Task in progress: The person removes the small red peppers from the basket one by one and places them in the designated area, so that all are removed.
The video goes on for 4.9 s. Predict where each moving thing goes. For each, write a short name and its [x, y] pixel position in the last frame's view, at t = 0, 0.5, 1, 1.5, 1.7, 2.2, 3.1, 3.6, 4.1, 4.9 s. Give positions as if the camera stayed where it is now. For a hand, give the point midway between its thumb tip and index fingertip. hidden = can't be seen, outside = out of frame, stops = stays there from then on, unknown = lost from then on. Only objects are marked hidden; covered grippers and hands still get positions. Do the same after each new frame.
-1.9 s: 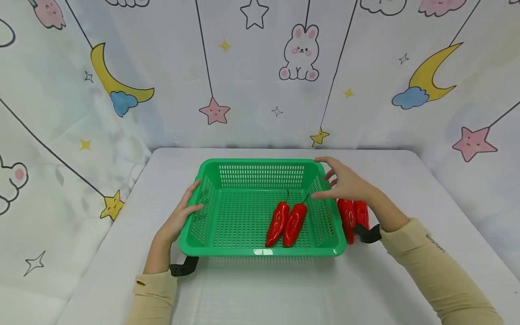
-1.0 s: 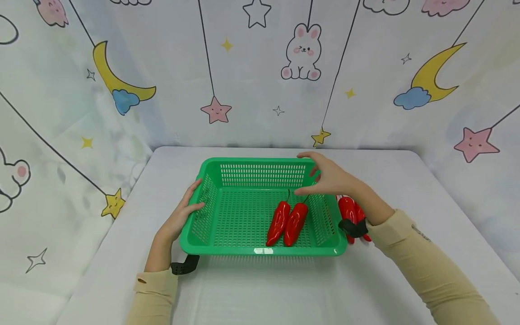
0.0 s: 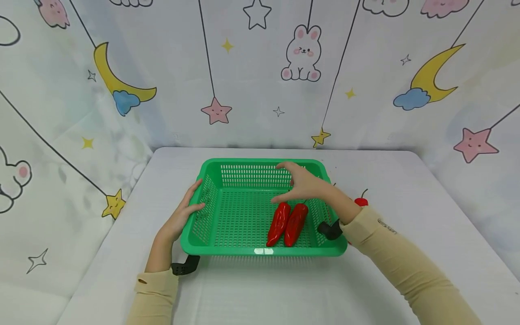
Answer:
red pepper: [279, 223] [279, 223] [279, 223] [279, 223] [275, 223] [275, 224] [275, 223] [275, 219] [272, 206] [290, 192]
right hand: [275, 183] [271, 192] [272, 203] [271, 211] [270, 215] [266, 221] [266, 224] [267, 217] [263, 204] [281, 191]

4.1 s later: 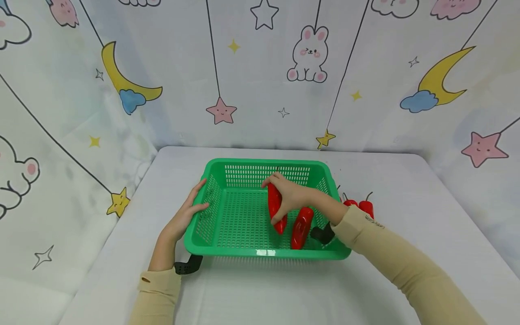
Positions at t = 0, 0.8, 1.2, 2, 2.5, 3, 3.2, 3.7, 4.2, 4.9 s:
red pepper: [276, 208] [295, 194] [304, 190] [338, 187] [354, 184] [374, 185] [380, 186] [392, 193] [394, 200] [386, 215]
right hand: [267, 205] [285, 192] [296, 188] [330, 181] [346, 180] [365, 180] [373, 180] [385, 187] [387, 196] [377, 214]

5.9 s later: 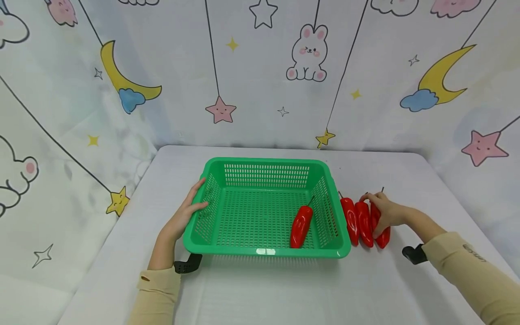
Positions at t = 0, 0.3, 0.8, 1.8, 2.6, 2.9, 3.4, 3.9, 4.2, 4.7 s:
right hand: [369, 220] [367, 223] [365, 222] [367, 199] [353, 188] [349, 187] [339, 189] [327, 189] [319, 190] [305, 196]

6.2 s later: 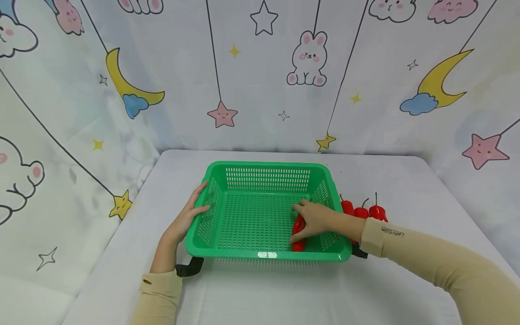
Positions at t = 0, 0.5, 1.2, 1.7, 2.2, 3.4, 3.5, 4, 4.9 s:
red pepper: [299, 230] [299, 230] [300, 229] [301, 221] [306, 215] [329, 205] [332, 204] [349, 201] [388, 201]
right hand: [292, 226] [290, 231] [292, 232] [293, 219] [297, 213] [320, 202] [323, 201] [341, 198] [380, 197]

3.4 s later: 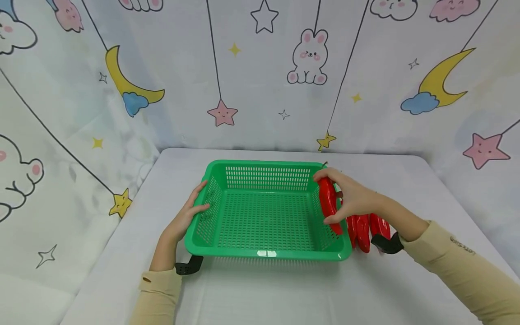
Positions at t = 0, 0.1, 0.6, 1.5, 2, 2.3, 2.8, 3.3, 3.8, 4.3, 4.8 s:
red pepper: [329, 204] [332, 203] [348, 200] [388, 200] [400, 206] [404, 210] [403, 220] [400, 227] [396, 230] [396, 231] hidden
right hand: [320, 201] [323, 200] [341, 197] [380, 197] [393, 202] [396, 206] [396, 217] [392, 224] [389, 227] [388, 227] unknown

